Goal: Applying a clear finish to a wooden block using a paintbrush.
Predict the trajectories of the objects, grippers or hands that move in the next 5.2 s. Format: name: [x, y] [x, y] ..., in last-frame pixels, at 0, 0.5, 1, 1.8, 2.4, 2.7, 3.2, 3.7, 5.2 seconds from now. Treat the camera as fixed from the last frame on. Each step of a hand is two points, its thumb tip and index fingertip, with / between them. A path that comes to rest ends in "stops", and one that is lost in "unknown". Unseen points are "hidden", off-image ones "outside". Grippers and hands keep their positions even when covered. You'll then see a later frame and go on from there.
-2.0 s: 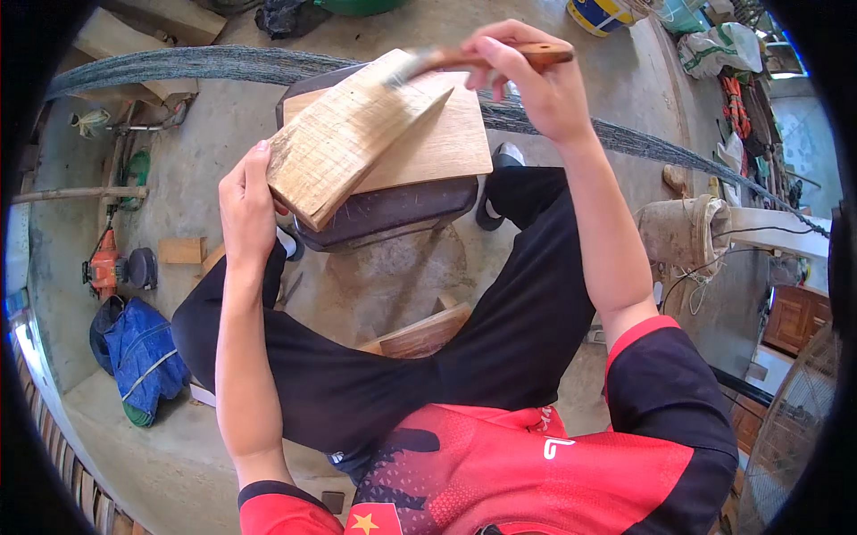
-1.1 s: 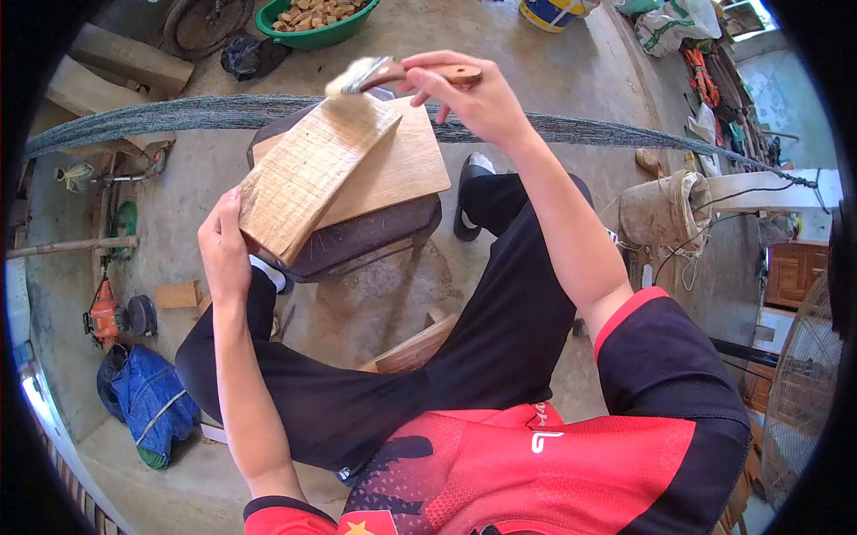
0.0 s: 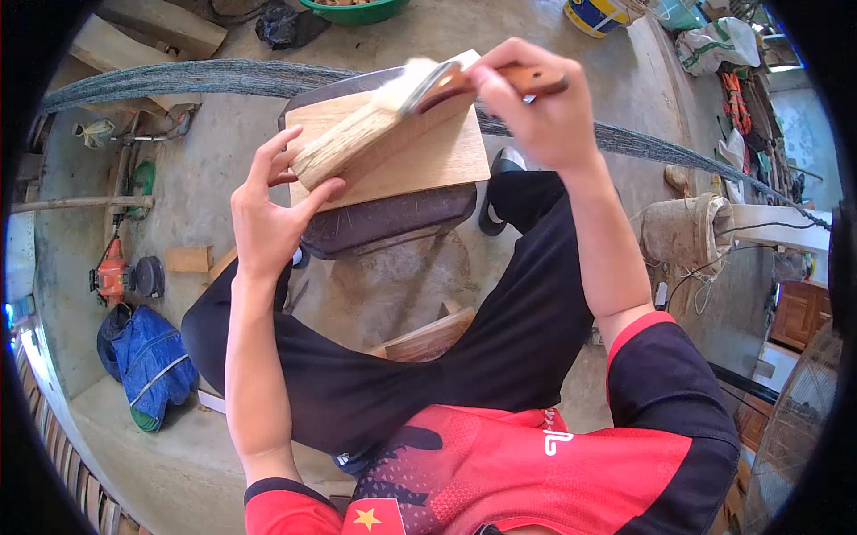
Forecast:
light wooden block: [382, 123] [383, 126] [362, 152] [362, 135] [360, 136] [359, 134] [353, 134] [348, 137] [339, 128]
wooden-handled paintbrush: [462, 83] [443, 105] [432, 89] [345, 226] [345, 193] [373, 142] [376, 199] [381, 129] [395, 86]
left hand: [339, 183]/[296, 123] [339, 201]/[309, 148] [278, 172]/[289, 128] [239, 142]/[285, 142] [249, 140]/[290, 148] [269, 136]/[297, 150] [261, 136]/[292, 146] [267, 136]/[293, 145] [270, 133]/[290, 149]
right hand: [477, 79]/[477, 79] [434, 132]/[437, 113] [461, 74]/[433, 64] [361, 244]/[334, 218] [365, 213]/[339, 195] [384, 149]/[368, 125] [399, 207]/[371, 187] [405, 143]/[383, 127] [433, 90]/[410, 73]

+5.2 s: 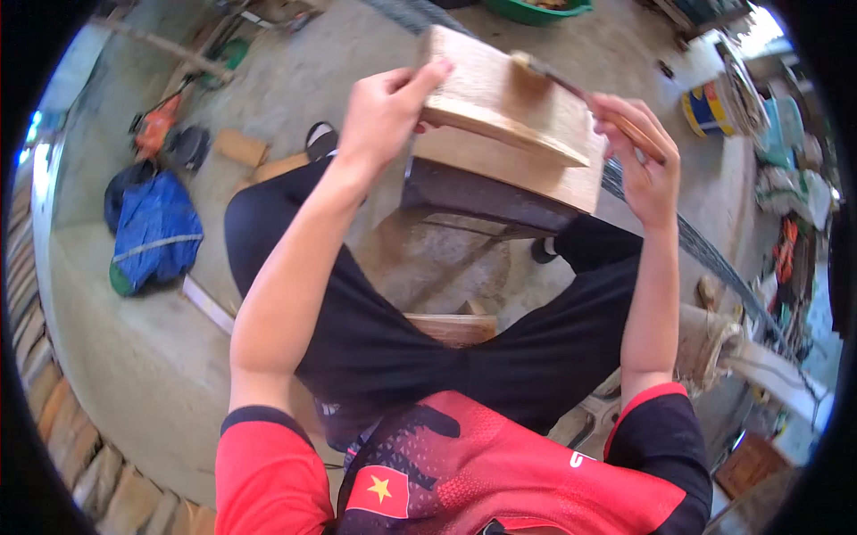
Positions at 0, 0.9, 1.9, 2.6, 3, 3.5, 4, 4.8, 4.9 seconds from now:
light wooden block: [506, 99] [495, 88] [491, 83] [504, 100] [477, 98] [473, 103] [474, 109] [467, 110] [465, 110]
wooden-handled paintbrush: [584, 98] [608, 119] [606, 116] [596, 107] [593, 138] [587, 164] [595, 129] [603, 159] [602, 162]
left hand: [448, 65]/[442, 90] [463, 47]/[448, 86] [464, 37]/[447, 75] [436, 70]/[424, 86] [407, 77]/[399, 93] [399, 88]/[392, 105] [401, 96]/[395, 111] [402, 99]/[386, 102] [401, 100]/[383, 101]
right hand: [613, 121]/[601, 96] [636, 128]/[614, 103] [643, 118]/[620, 101] [602, 133]/[595, 111] [602, 138]/[592, 130] [585, 163]/[576, 150] [601, 155]/[593, 130] [610, 161]/[599, 153] [610, 156]/[598, 150]

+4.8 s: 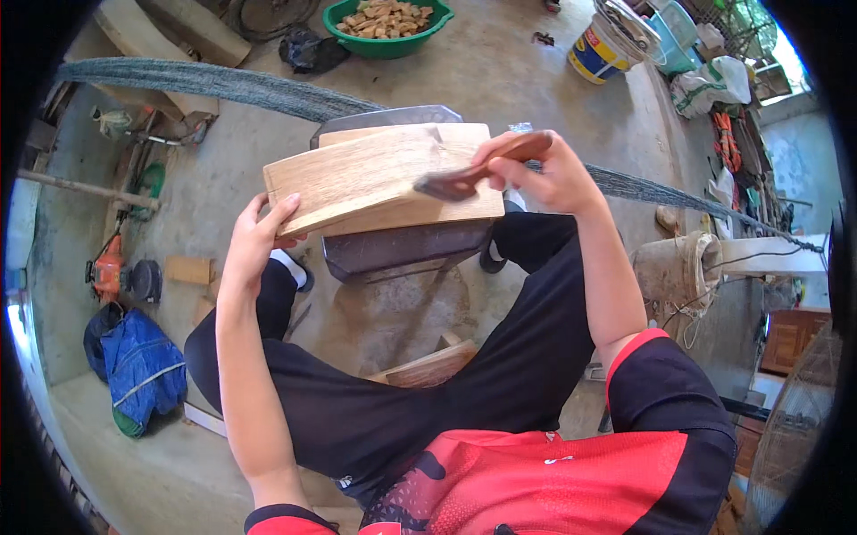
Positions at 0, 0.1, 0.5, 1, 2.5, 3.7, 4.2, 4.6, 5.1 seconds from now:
light wooden block: [355, 177] [353, 178] [369, 179] [366, 174] [374, 122] [323, 157] [374, 188] [432, 163] [422, 172]
wooden-handled paintbrush: [479, 170] [482, 173] [502, 120] [493, 132] [510, 95] [470, 94] [472, 114] [397, 178] [554, 122]
left hand: [294, 194]/[287, 196] [294, 194]/[284, 197] [296, 210]/[277, 185] [290, 200]/[273, 190] [298, 161]/[244, 120] [234, 180]/[211, 147] [313, 211]/[286, 166] [345, 206]/[325, 168] [346, 217]/[326, 181]
right hand: [487, 169]/[475, 167] [486, 164]/[475, 163] [519, 101]/[507, 112] [513, 110]/[502, 122] [554, 93]/[529, 91] [495, 95]/[474, 98] [509, 96]/[484, 98] [423, 168]/[405, 162] [582, 95]/[564, 110]

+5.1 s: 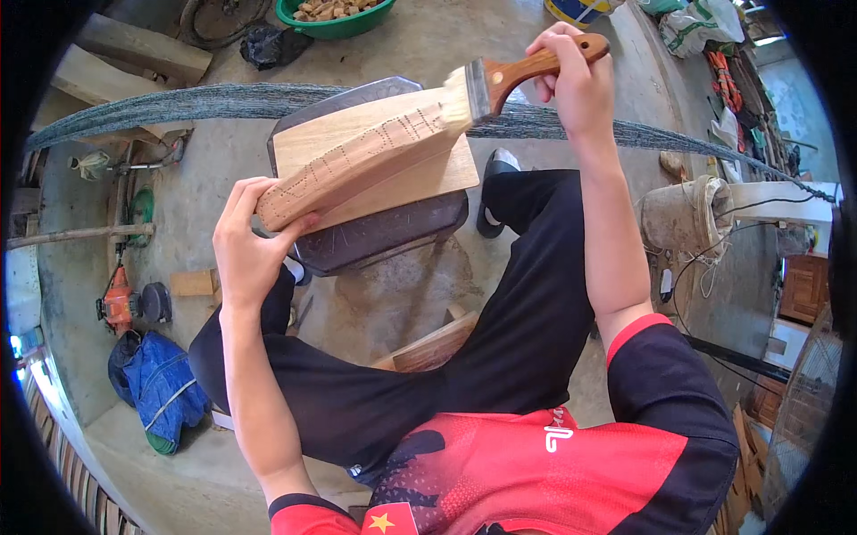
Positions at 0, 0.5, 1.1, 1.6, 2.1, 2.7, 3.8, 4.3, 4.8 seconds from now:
wooden-handled paintbrush: [516, 74] [434, 96] [452, 59] [431, 92] [336, 198] [348, 144] [399, 151] [453, 83] [483, 119]
left hand: [308, 216]/[280, 184] [294, 201]/[272, 192] [267, 197]/[284, 210] [281, 209]/[277, 188] [275, 212]/[273, 195] [276, 204]/[272, 197] stops
right hand: [544, 37]/[526, 58] [491, 52]/[462, 69] [472, 54]/[446, 52] [457, 94]/[434, 91] [348, 238]/[333, 210] [359, 171]/[350, 144] [411, 115]/[402, 128] [460, 68]/[448, 77] [482, 76]/[485, 92]

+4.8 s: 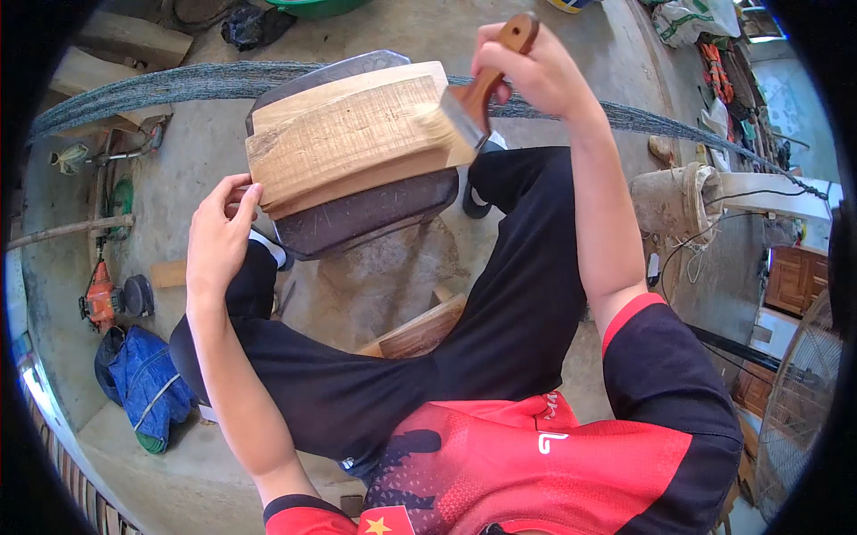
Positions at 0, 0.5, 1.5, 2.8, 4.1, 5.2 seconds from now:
wooden-handled paintbrush: [479, 91] [481, 55] [474, 52] [235, 135] [265, 120] [387, 130]
left hand: [256, 185]/[251, 182] [259, 184]/[253, 179] [260, 182]/[254, 178] [259, 141]/[252, 115] [280, 130]/[278, 105] [401, 147]/[398, 140]
right hand: [481, 46]/[482, 64] [486, 38]/[487, 56] [478, 26]/[477, 43] [329, 125]/[331, 86] [368, 115]/[370, 99] [413, 66]/[415, 61]

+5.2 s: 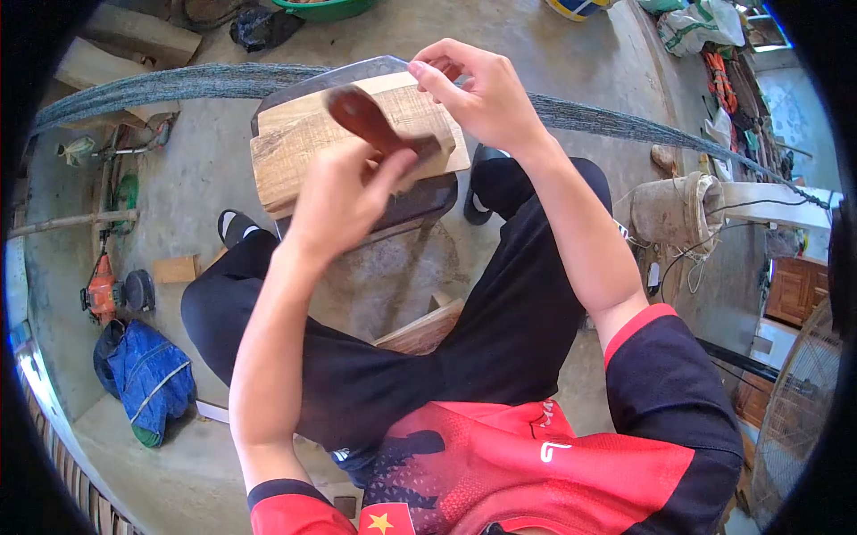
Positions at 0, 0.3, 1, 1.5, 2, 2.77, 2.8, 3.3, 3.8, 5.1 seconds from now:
wooden-handled paintbrush: [384, 136] [312, 100] [354, 131] [362, 73] [402, 80] [230, 169] [242, 172] [222, 149] [270, 131] [305, 100]
left hand: [397, 153]/[395, 146] [340, 104]/[336, 87] [372, 126]/[373, 105] [388, 86]/[382, 71] [419, 103]/[414, 87] [257, 156]/[251, 131] [265, 161]/[259, 136] [253, 146]/[249, 127] [306, 133]/[296, 116] [330, 108]/[326, 93]
right hand: [410, 74]/[412, 69] [414, 77]/[416, 73] [425, 71]/[427, 69] [442, 50]/[442, 54] [466, 32]/[461, 44] [438, 51]/[435, 57] [437, 52]/[433, 58] [419, 64]/[418, 65] [416, 72]/[417, 72] [419, 74]/[419, 74]

